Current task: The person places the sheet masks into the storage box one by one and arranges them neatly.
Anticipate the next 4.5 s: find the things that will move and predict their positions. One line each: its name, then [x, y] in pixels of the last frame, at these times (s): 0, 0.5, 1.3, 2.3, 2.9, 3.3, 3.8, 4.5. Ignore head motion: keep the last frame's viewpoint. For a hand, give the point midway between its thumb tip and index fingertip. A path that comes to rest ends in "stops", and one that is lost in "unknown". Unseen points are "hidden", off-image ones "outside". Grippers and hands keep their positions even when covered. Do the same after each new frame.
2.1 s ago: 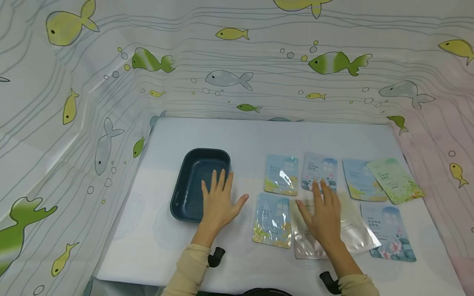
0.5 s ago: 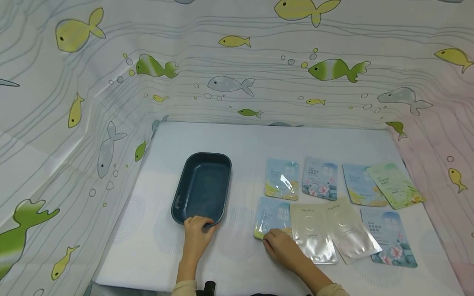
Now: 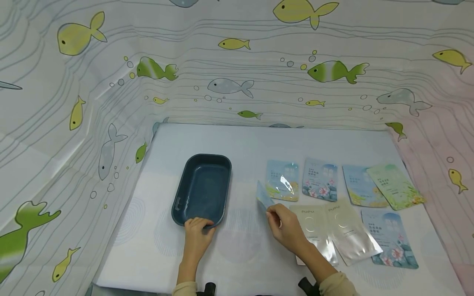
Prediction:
light blue sheet mask packet with yellow flowers: [265, 198] [234, 176] [194, 194] [207, 190] stops
right hand: [263, 216] [238, 189] [193, 197] [200, 212] [210, 205] [260, 214] [295, 234] [299, 256]

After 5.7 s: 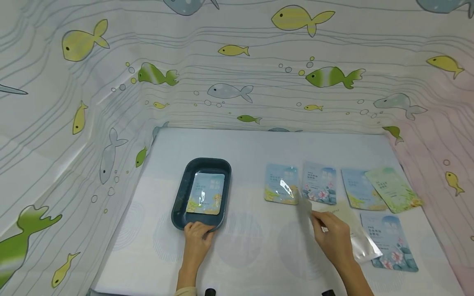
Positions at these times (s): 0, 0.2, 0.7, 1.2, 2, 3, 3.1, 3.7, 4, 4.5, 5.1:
silver-gold foil sheet mask packet: [305, 209] [288, 200] [233, 184] [210, 176] [208, 191] stops
right hand: [308, 218] [294, 210] [239, 188] [213, 181] [199, 208] [199, 208] [200, 206] [236, 209] [256, 214] [302, 226] [337, 244]

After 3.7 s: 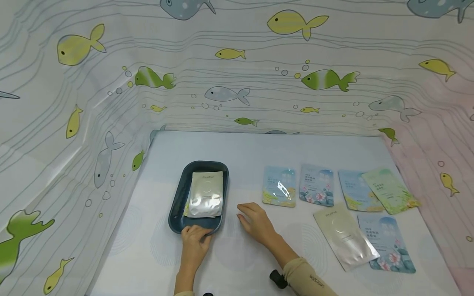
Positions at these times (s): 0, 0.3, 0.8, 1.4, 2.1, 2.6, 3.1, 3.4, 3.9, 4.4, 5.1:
silver-gold foil sheet mask packet: [345, 237] [345, 237] [345, 237] [346, 236] [346, 236] [345, 237] [344, 235] [341, 230] [341, 227] [348, 221] [320, 200]
right hand: [233, 212] [253, 217] [300, 229] [335, 247] [338, 245] [348, 261] [346, 258] [341, 254] [349, 255] [366, 235] [334, 204]

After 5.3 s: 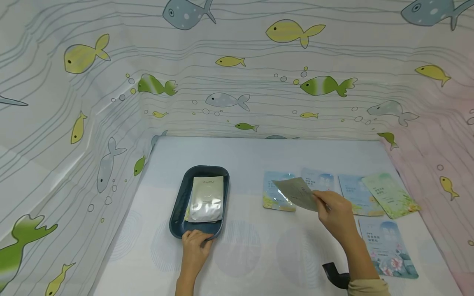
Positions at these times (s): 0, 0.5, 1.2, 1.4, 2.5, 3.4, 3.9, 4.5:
silver-gold foil sheet mask packet: [298, 193] [260, 182] [220, 177] [211, 176] [206, 196] stops
right hand: [310, 197] [267, 184] [224, 180] [216, 177] [204, 212] [200, 211] [243, 201] [302, 211]

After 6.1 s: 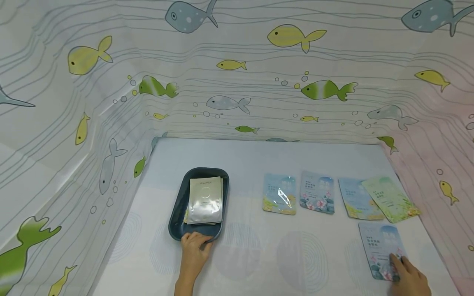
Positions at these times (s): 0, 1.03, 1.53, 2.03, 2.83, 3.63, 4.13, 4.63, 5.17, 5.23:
blue sheet mask packet with pink lotus flowers: hidden [387, 243] [388, 243] [386, 244] [334, 216] [270, 187] [241, 180] [213, 179] [201, 204] [202, 204]

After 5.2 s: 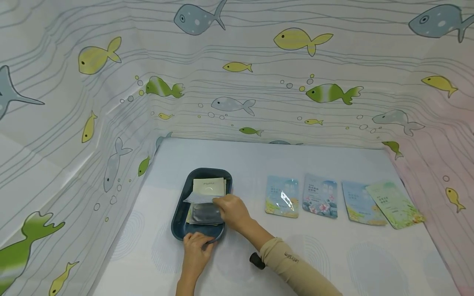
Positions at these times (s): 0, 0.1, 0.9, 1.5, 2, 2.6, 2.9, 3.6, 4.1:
light blue sheet mask packet with yellow flowers: [282, 197] [282, 197] [282, 197] [282, 197] [282, 197] [282, 197] [283, 196] [283, 193] [282, 186]
right hand: [210, 203] [210, 205] [210, 218] [207, 223] [216, 207] [277, 207] [282, 209] [282, 211] [283, 200]

